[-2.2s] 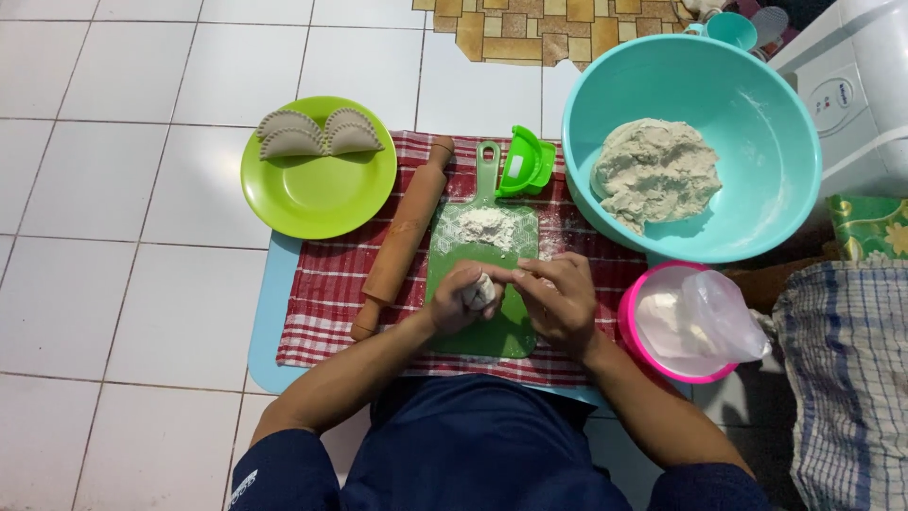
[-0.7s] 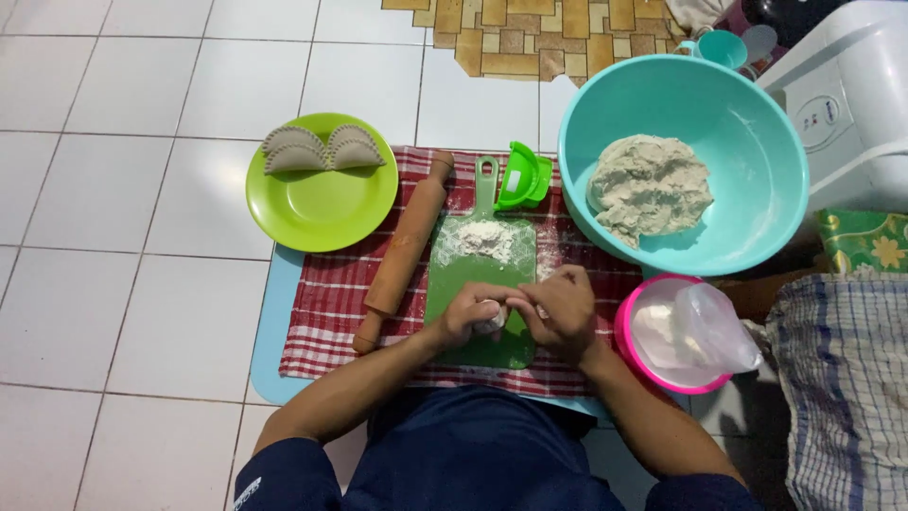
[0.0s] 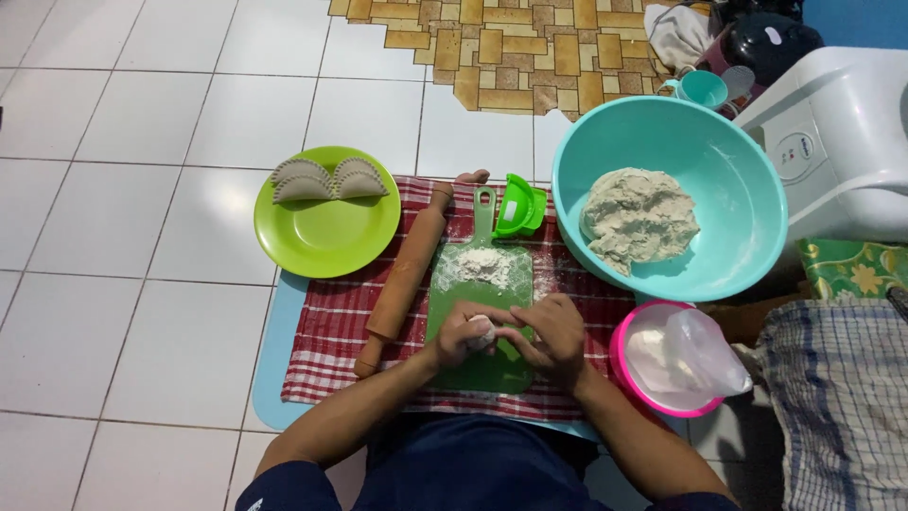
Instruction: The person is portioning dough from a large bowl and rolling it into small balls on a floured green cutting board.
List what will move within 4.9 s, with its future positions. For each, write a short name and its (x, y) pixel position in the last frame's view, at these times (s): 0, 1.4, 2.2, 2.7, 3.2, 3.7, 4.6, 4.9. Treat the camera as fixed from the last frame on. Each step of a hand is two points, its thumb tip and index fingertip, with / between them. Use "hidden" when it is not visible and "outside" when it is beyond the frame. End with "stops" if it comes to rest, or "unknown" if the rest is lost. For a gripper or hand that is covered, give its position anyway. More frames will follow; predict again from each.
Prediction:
small dough ball: (480, 332) (475, 317) (478, 327) (479, 329) (497, 307) (523, 318) (548, 320) (537, 319)
left hand: (480, 323)/(513, 315) (486, 318)/(504, 313) (495, 333)/(506, 327) (492, 332)/(506, 329) (505, 321)/(499, 270) (492, 302)/(506, 280) (462, 268)/(464, 261) (488, 288)/(488, 309)
right hand: (503, 323)/(510, 309) (525, 309)/(528, 317) (509, 313)/(511, 308) (509, 315)/(510, 309) (498, 332)/(508, 285) (504, 318)/(519, 293) (519, 316)/(522, 309) (522, 322)/(515, 330)

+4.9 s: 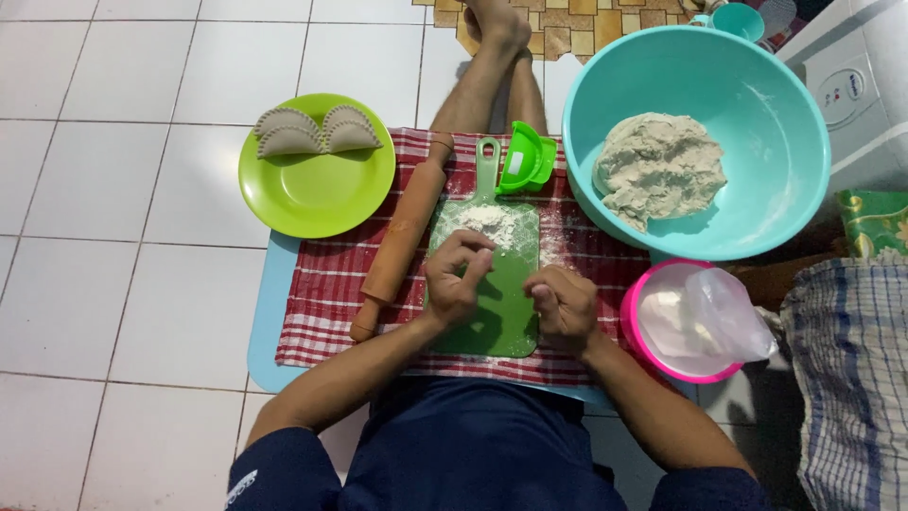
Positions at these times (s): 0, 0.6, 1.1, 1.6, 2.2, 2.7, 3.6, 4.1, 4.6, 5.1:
small dough ball: (546, 282) (521, 282) (498, 283) (479, 279) (477, 288) (491, 291) (506, 273) (507, 268) (516, 283) (524, 280)
left hand: (493, 250)/(493, 272) (524, 304)/(522, 239) (519, 295)/(524, 271) (515, 282)/(501, 280) (512, 297)/(502, 288) (510, 312)/(514, 276) (514, 284)/(520, 255) (516, 275)/(525, 257) (531, 298)/(532, 279) (515, 283)/(532, 251)
right hand: (529, 285)/(522, 293) (509, 281)/(521, 252) (499, 288)/(505, 265) (534, 273)/(534, 272) (525, 278)/(525, 268) (498, 299)/(498, 274) (503, 284)/(517, 258) (505, 285)/(511, 246) (512, 282)/(518, 254) (512, 288)/(525, 264)

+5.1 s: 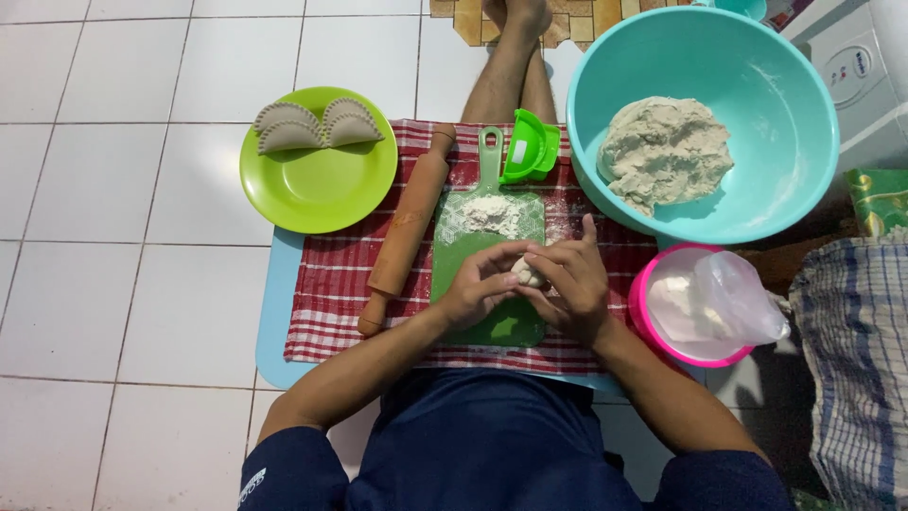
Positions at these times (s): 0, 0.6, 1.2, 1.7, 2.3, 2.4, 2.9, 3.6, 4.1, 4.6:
small dough ball: (526, 271) (489, 268) (478, 273) (478, 269) (474, 268) (474, 266) (507, 279) (481, 273) (486, 267) (486, 280)
left hand: (517, 274)/(534, 242) (487, 248)/(513, 251) (483, 252)/(488, 267) (479, 237)/(498, 251) (498, 261)/(501, 264) (485, 255)/(498, 267) (511, 281)/(525, 241) (507, 274)/(499, 275) (507, 264)/(507, 239) (485, 260)/(505, 251)
right hand: (514, 279)/(527, 255) (511, 286)/(530, 248) (538, 260)/(540, 260) (533, 256)/(537, 256) (542, 257)/(538, 240) (524, 276)/(523, 247) (492, 292)/(506, 254) (500, 307)/(509, 252) (511, 294)/(516, 247) (486, 307)/(503, 253)

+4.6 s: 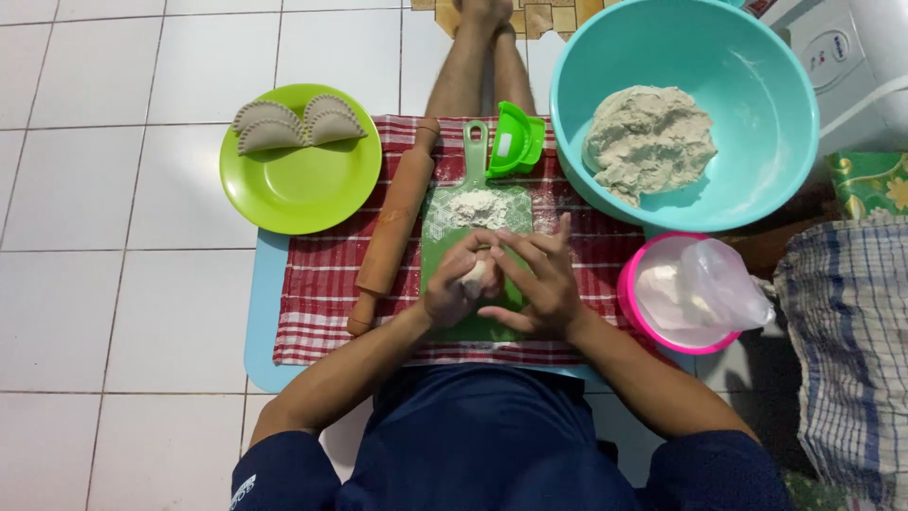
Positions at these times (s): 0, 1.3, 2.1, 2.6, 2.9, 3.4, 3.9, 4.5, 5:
small dough ball: (475, 275) (498, 279) (508, 277) (501, 278) (490, 274) (490, 273) (500, 278) (479, 280) (475, 270)
left hand: (473, 256)/(494, 246) (478, 241)/(503, 232) (508, 293)/(523, 250) (501, 275)/(524, 238) (509, 277)/(515, 277) (504, 284)/(518, 240) (494, 259)/(514, 254) (489, 259)/(489, 271) (472, 256)/(496, 253)
right hand: (475, 303)/(491, 248) (494, 283)/(503, 262) (504, 284)/(514, 261) (495, 283)/(497, 258) (492, 293)/(496, 250) (491, 286)/(500, 262) (491, 287)/(498, 260) (505, 287)/(512, 241) (506, 285)/(510, 239)

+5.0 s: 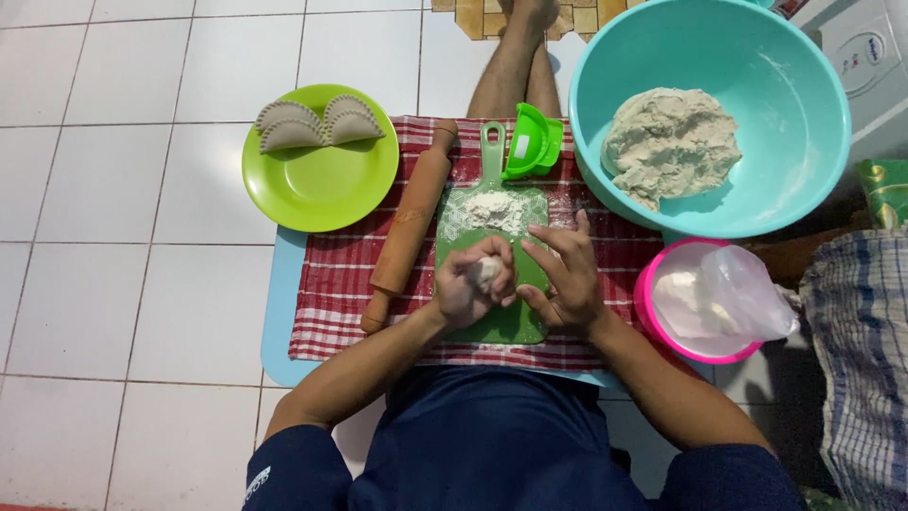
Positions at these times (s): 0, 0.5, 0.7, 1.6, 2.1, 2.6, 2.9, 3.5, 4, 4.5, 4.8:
small dough ball: (485, 271) (494, 277) (488, 281) (490, 275) (510, 278) (544, 257) (546, 261) (551, 269) (544, 266) (536, 262) (524, 261)
left hand: (482, 257)/(506, 254) (504, 257)/(512, 254) (499, 255)/(504, 271) (495, 261)/(508, 251) (528, 308)/(527, 226) (501, 260)/(498, 268) (501, 261)/(491, 272) (500, 263)/(487, 277) (498, 267)/(483, 277) (516, 273)/(507, 249) (526, 287)/(524, 254)
right hand: (515, 286)/(520, 240) (517, 285)/(519, 240) (517, 286)/(518, 239) (513, 294)/(516, 243) (503, 287)/(505, 255) (519, 263)/(554, 229) (529, 255)/(536, 240) (517, 268)/(524, 242) (532, 269)/(546, 304) (518, 266)/(536, 237) (505, 286)/(510, 261)

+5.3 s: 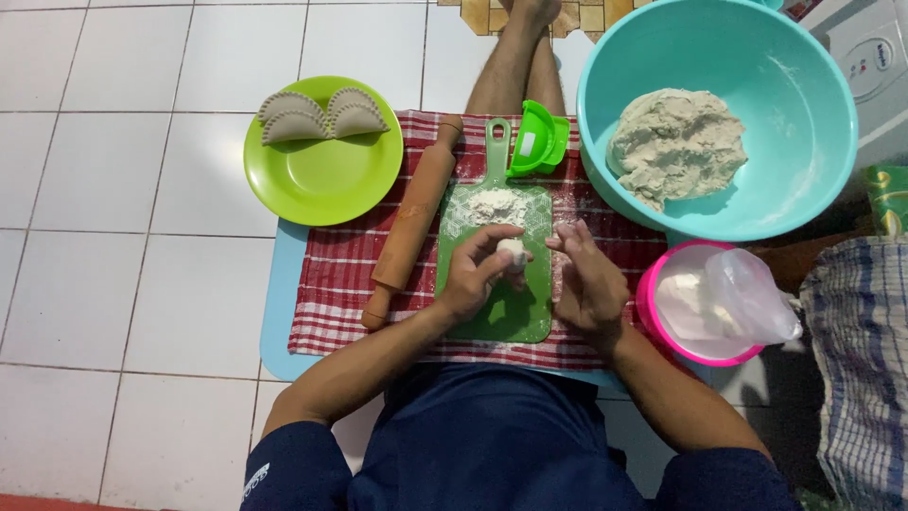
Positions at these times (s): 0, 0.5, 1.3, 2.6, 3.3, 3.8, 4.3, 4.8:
left hand: (510, 251)/(519, 230) (507, 252)/(514, 234) (536, 286)/(512, 231) (536, 289)/(508, 234) (521, 275)/(494, 233) (519, 275)/(498, 238) (510, 261)/(488, 231) (502, 261)/(491, 235)
right hand: (557, 262)/(561, 238) (546, 255)/(558, 235) (533, 303)/(581, 220) (536, 301)/(575, 221) (546, 286)/(567, 219) (556, 264)/(571, 223) (561, 260)/(549, 225) (518, 279)/(539, 240)

